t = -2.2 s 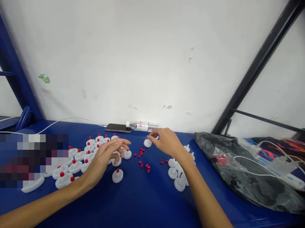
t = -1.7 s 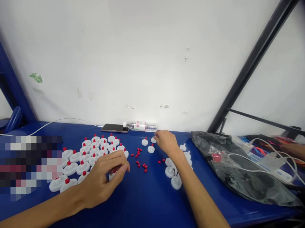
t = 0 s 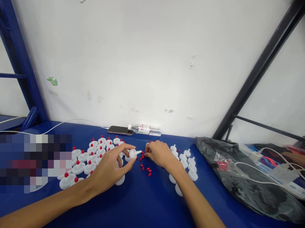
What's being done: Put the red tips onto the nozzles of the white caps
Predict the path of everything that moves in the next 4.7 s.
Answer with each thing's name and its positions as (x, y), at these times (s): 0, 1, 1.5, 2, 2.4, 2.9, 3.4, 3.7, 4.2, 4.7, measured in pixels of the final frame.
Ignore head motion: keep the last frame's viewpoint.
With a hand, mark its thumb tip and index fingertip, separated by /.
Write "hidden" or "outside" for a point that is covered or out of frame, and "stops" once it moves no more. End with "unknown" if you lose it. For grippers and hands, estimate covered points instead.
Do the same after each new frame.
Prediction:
white nozzle cap: (133, 153) (134, 152) (132, 149) (130, 147) (128, 150) (129, 154) (130, 153) (146, 151) (151, 158) (151, 158)
small red tip: hidden (141, 134) (137, 144) (135, 145) (135, 147) (135, 149) (134, 151) (146, 145) (152, 154) (152, 154)
left hand: (135, 157)/(135, 150) (136, 156)/(137, 148) (135, 150)/(135, 144) (133, 148)/(133, 140) (134, 152)/(135, 142) (135, 155)/(135, 141) (133, 154)/(135, 142) (127, 160)/(135, 152) (136, 197)/(131, 210) (136, 178)/(137, 187)
right hand: (147, 154)/(147, 154) (145, 138)/(141, 138) (138, 147)/(138, 145) (135, 149)/(136, 146) (126, 161)/(128, 156) (125, 164)/(126, 158) (129, 159)/(129, 155) (143, 149)/(145, 151) (160, 152)/(163, 153) (171, 160)/(169, 157)

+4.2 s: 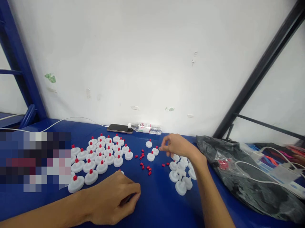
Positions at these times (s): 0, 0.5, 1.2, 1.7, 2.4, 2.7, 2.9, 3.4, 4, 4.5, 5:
white nozzle cap: (176, 157) (170, 158) (142, 170) (138, 167) (137, 160) (135, 156) (136, 157) (135, 158) (133, 156) (133, 159) (131, 160)
small red tip: hidden hidden hidden (167, 153) (160, 151) (148, 158) (146, 159) (143, 162) hidden hidden hidden
left hand: (136, 196)/(131, 209) (136, 177)/(137, 186) (141, 178)/(143, 163) (139, 173)/(143, 157) (137, 165)/(139, 153) (137, 159)/(138, 149) (138, 161)/(138, 151) (136, 160)/(139, 150) (142, 164)/(140, 148) (142, 166)/(143, 151) (142, 168)/(141, 159)
right hand: (160, 150)/(164, 151) (171, 159)/(169, 156) (146, 170)/(145, 161) (167, 150)/(167, 149) (161, 152)/(162, 155) (149, 159)/(149, 162) (146, 161)/(146, 163) (144, 164)/(143, 165) (136, 169)/(137, 168) (135, 164)/(137, 169) (135, 165)/(137, 172)

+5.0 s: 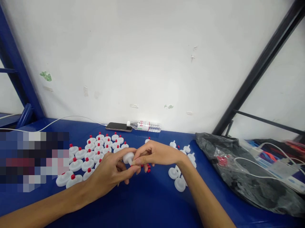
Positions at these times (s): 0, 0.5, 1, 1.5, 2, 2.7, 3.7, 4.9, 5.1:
white nozzle cap: (128, 158) (129, 158) (127, 155) (128, 152) (126, 155) (128, 154) (127, 156) (123, 157) (126, 155)
left hand: (140, 166)/(140, 157) (140, 166)/(138, 162) (138, 159)/(137, 156) (137, 153)/(138, 148) (139, 157)/(135, 157) (134, 148)/(138, 155) (137, 154)/(137, 163) (136, 156)/(144, 152) (136, 154)/(143, 152)
right hand: (133, 164)/(135, 170) (136, 176)/(133, 173) (133, 171)/(136, 164) (126, 161)/(123, 150) (128, 167)/(120, 156) (126, 156)/(122, 155) (127, 160)/(118, 151) (128, 161)/(117, 153) (129, 159)/(120, 151)

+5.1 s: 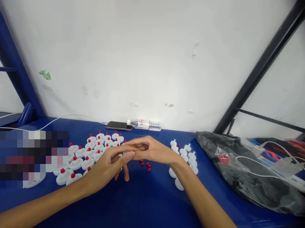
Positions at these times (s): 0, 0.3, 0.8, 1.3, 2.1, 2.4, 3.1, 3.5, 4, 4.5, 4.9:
white nozzle cap: (125, 154) (127, 153) (129, 150) (130, 150) (162, 145) stops
white nozzle cap: (175, 149) (175, 149) (175, 149) (175, 149) (174, 147) (174, 147) (139, 152) (133, 164) (138, 173) (135, 165) (133, 157)
small red tip: hidden hidden hidden hidden hidden hidden hidden hidden (148, 163) (140, 147) (137, 150)
left hand: (135, 153)/(142, 151) (133, 152)/(140, 149) (122, 144)/(136, 142) (122, 144)/(135, 142) (129, 151)/(134, 143) (131, 153)/(136, 148) (137, 159)/(135, 143) (140, 166)/(141, 161) (141, 180)/(145, 173) (140, 169)/(140, 152) (139, 155)/(133, 141)
right hand: (128, 158)/(118, 150) (126, 157)/(121, 149) (130, 143)/(127, 144) (131, 142)/(133, 143) (163, 142)/(165, 141) (173, 136)/(175, 136) (138, 138)/(141, 147) (139, 149)/(142, 151) (153, 168)/(151, 168) (144, 151)/(140, 151) (137, 150)/(137, 151)

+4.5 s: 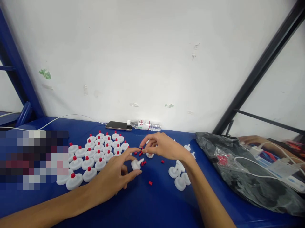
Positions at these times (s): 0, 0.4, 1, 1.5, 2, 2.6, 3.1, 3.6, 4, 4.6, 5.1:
white nozzle cap: (136, 165) (134, 157) (126, 150) (124, 152) (125, 154) (162, 151) stops
white nozzle cap: (173, 144) (173, 144) (173, 144) (173, 144) (173, 144) (173, 144) (173, 144) (164, 132) (141, 151) (139, 152) (139, 156)
small red tip: (141, 148) (138, 150) (129, 151) hidden hidden (163, 145) (164, 147) (164, 147) hidden hidden hidden
small red tip: (150, 183) (150, 183) (150, 183) (150, 183) (150, 183) (140, 193) (139, 182) (139, 170) (133, 154) (130, 149) (129, 147)
left hand: (141, 169)/(141, 152) (140, 155)/(134, 141) (128, 144)/(129, 138) (138, 154)/(134, 142) (137, 151)/(135, 140) (137, 201)/(147, 194) (139, 190)/(141, 191) (137, 170)/(146, 168) (135, 157)/(139, 152) (134, 150)/(131, 148) (133, 148)/(130, 147)
right hand: (145, 151)/(141, 151) (138, 150)/(138, 151) (127, 155)/(127, 153) (130, 159)/(127, 157) (130, 159)/(127, 157) (162, 147)/(163, 147) (176, 139)/(177, 138) (169, 130)/(167, 131) (139, 145)/(141, 147) (132, 147)/(133, 146) (133, 154)/(131, 145)

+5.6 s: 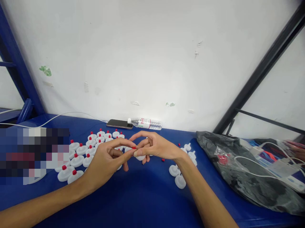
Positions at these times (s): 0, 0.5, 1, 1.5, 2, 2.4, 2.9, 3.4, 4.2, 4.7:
white nozzle cap: (141, 155) (136, 149) (138, 144) (148, 124) (149, 122) (145, 130) (130, 145) (130, 144) (145, 128) (156, 136)
left hand: (136, 150)/(134, 149) (134, 149)/(134, 148) (136, 150)/(136, 148) (132, 151)/(134, 148) (128, 154)/(135, 159) (123, 142)/(126, 139) (134, 147)/(134, 134) (134, 147)/(134, 132) (130, 140)/(131, 130) (130, 156)/(140, 163)
right hand: (133, 155)/(129, 142) (128, 149)/(125, 143) (127, 155)/(124, 146) (148, 120)/(144, 124) (149, 120)/(146, 115) (139, 133)/(134, 127) (128, 157)/(122, 143) (126, 153)/(122, 142) (143, 130)/(143, 132) (155, 130)/(154, 132)

